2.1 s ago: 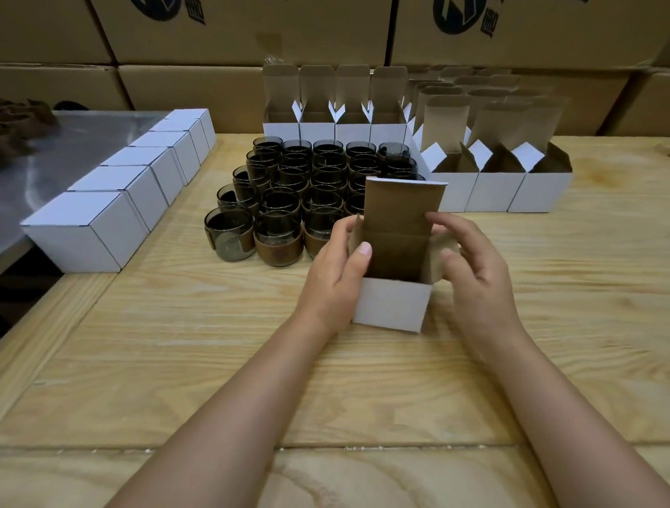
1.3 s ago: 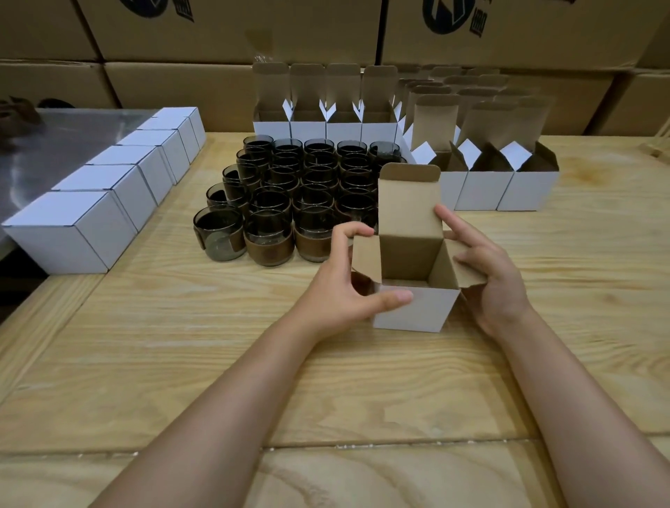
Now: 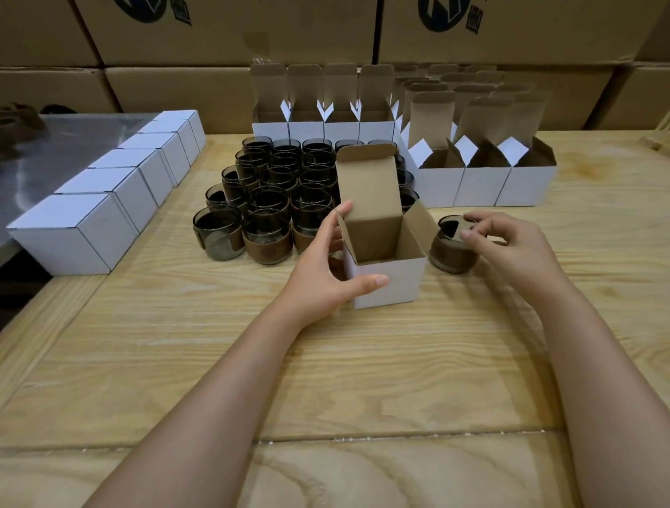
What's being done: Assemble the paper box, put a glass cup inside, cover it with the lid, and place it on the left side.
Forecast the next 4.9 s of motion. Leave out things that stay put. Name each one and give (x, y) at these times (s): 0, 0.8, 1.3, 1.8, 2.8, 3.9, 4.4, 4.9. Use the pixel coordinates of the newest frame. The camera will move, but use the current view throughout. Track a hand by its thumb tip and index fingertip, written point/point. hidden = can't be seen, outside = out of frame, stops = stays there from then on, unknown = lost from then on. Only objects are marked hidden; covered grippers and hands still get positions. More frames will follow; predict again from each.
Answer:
white paper box: (385, 265) (389, 266) (386, 272) (386, 269) (390, 264) (386, 261) (391, 260) (309, 272)
glass cup with brown sleeve: (453, 245) (455, 177) (383, 234) (386, 249) hidden hidden hidden hidden
left hand: (389, 279)/(353, 200) (390, 279)/(356, 203) (390, 279)/(357, 205) (387, 278)/(353, 200) (389, 269)/(376, 225) (384, 275)/(343, 238) (382, 271)/(380, 238) (331, 283)/(294, 277)
right hand: (458, 233)/(468, 244) (447, 159)/(446, 122) (363, 248)/(351, 219) (417, 198)/(396, 187) (398, 223)/(407, 220) (393, 247)/(400, 247) (406, 236)/(400, 251) (417, 229)/(395, 231)

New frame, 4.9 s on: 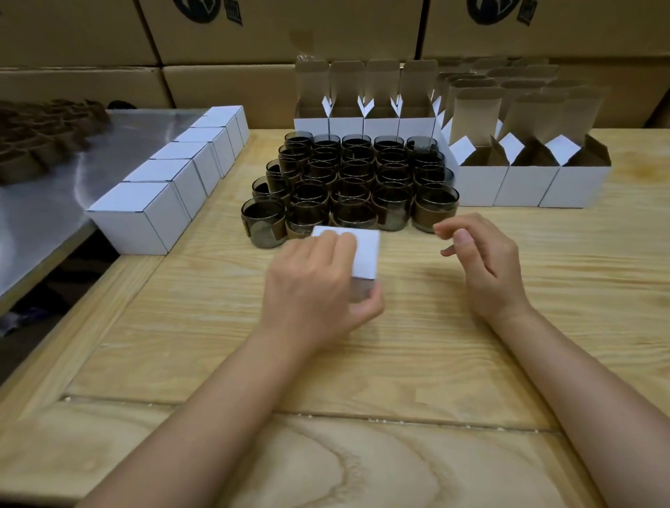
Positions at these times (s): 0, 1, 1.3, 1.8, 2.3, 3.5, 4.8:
white paper box: (351, 262) (116, 258) (121, 249) (107, 253) stops
white paper box: (477, 176) (477, 176) (477, 176) (477, 176) (477, 176) (511, 215) (425, 270)
left hand: (371, 273)/(337, 266) (105, 258)/(83, 243) (122, 258)/(95, 240) (344, 234)/(343, 242) (385, 261)/(382, 267) (384, 261)/(383, 266) (418, 292)/(380, 224)
right hand: (459, 226)/(435, 227) (450, 228)/(431, 237) (447, 229)/(431, 238) (436, 237)/(427, 249) (472, 210)/(462, 200) (509, 215)/(512, 191) (471, 246)/(446, 200)

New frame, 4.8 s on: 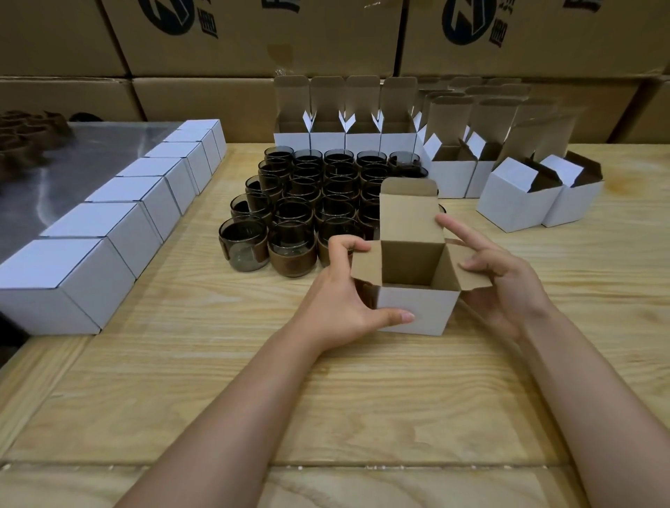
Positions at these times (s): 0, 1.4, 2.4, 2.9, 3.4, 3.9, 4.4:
white paper box: (417, 291) (405, 279) (402, 285) (405, 281) stops
glass cup with brown sleeve: hidden (478, 217) (398, 254) (400, 260) hidden hidden hidden
left hand: (411, 316)/(369, 246) (406, 301)/(360, 239) (406, 302)/(357, 243) (406, 301)/(356, 220) (407, 302)/(397, 244) (408, 305)/(362, 247) (408, 304)/(364, 243)
right hand: (462, 266)/(434, 219) (479, 206)/(492, 217) (385, 256)/(403, 275) (480, 206)/(468, 191) (418, 249)/(429, 191) (411, 256)/(413, 252) (410, 259)/(414, 256)

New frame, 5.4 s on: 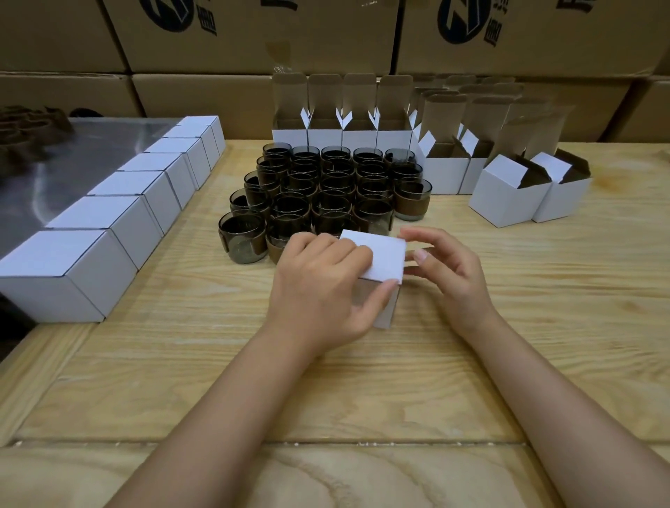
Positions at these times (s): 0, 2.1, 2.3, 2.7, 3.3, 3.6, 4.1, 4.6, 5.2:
white paper box: (374, 274) (237, 134) stops
white paper box: (509, 192) (509, 192) (509, 192) (509, 192) (509, 192) (509, 192) (502, 190) (437, 244) (412, 275)
left hand: (391, 275)/(355, 273) (241, 138)/(238, 119) (245, 137)/(236, 117) (239, 82)/(238, 74) (339, 243)/(350, 249) (341, 241)/(350, 249) (349, 246)/(355, 255) (403, 282)/(395, 235) (420, 302)/(401, 204)

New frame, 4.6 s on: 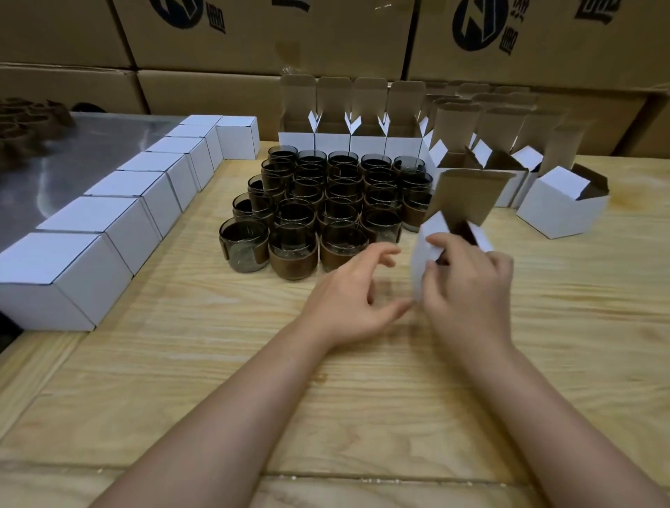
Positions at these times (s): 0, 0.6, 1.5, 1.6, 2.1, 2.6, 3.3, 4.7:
white paper box: (448, 260) (421, 292) (439, 300) (439, 299) (439, 302) (437, 308) (418, 279) (416, 276)
glass cup with brown sleeve: (343, 246) (343, 246) (343, 246) (343, 246) (343, 246) (339, 248) (423, 220) (411, 255)
left hand: (413, 300)/(405, 249) (430, 323)/(414, 218) (424, 330)/(393, 253) (424, 329)/(396, 251) (425, 326)/(397, 252) (421, 326)/(393, 240) (407, 302)/(372, 238) (402, 301)/(364, 220)
right hand: (435, 264)/(429, 242) (448, 256)/(431, 249) (483, 262)/(449, 236) (481, 262)/(448, 233) (360, 222)/(342, 205) (331, 246)/(327, 217) (402, 203)/(409, 191) (425, 244)/(430, 222)

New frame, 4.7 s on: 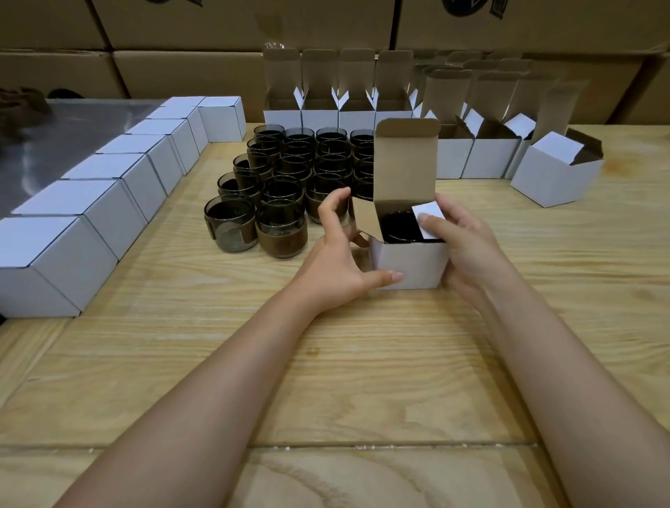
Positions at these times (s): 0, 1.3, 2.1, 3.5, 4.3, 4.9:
white paper box: (408, 249) (408, 243) (413, 242) (170, 183) (210, 113) (201, 102)
left hand: (394, 275)/(352, 193) (399, 270)/(365, 226) (389, 254)/(395, 223) (186, 175)/(181, 187) (215, 128)/(221, 117) (235, 88)/(241, 76)
right hand: (416, 215)/(420, 193) (409, 233)/(421, 214) (436, 227)/(422, 197) (412, 239)/(394, 240) (408, 237)/(399, 236) (406, 242)/(394, 239)

